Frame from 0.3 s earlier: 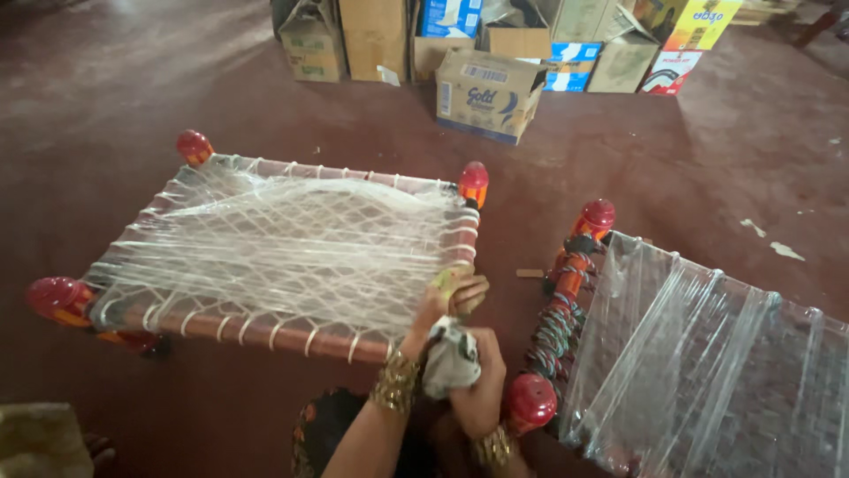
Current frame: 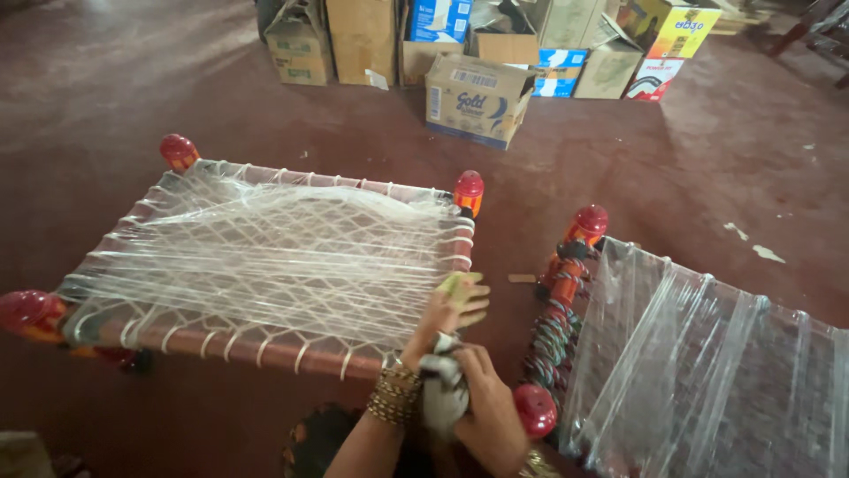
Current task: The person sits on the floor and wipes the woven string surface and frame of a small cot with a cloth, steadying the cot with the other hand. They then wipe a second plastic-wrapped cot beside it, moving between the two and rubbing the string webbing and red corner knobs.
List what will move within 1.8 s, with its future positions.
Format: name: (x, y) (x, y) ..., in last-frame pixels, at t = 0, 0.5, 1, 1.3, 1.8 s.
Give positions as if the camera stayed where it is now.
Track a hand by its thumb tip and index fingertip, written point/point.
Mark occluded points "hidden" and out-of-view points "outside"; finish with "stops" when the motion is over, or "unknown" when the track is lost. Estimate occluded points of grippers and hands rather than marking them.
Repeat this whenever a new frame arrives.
grey-white wiping cloth: (443, 386) (503, 189) (458, 191) (489, 227) (574, 212)
left hand: (470, 281)/(478, 273) (503, 331)/(498, 301) (504, 343)/(503, 316) (504, 343)/(496, 310) (503, 341)/(495, 306)
right hand: (452, 402)/(448, 360) (500, 200)/(504, 168) (463, 174)/(476, 176) (503, 219)/(505, 205) (588, 201)/(595, 203)

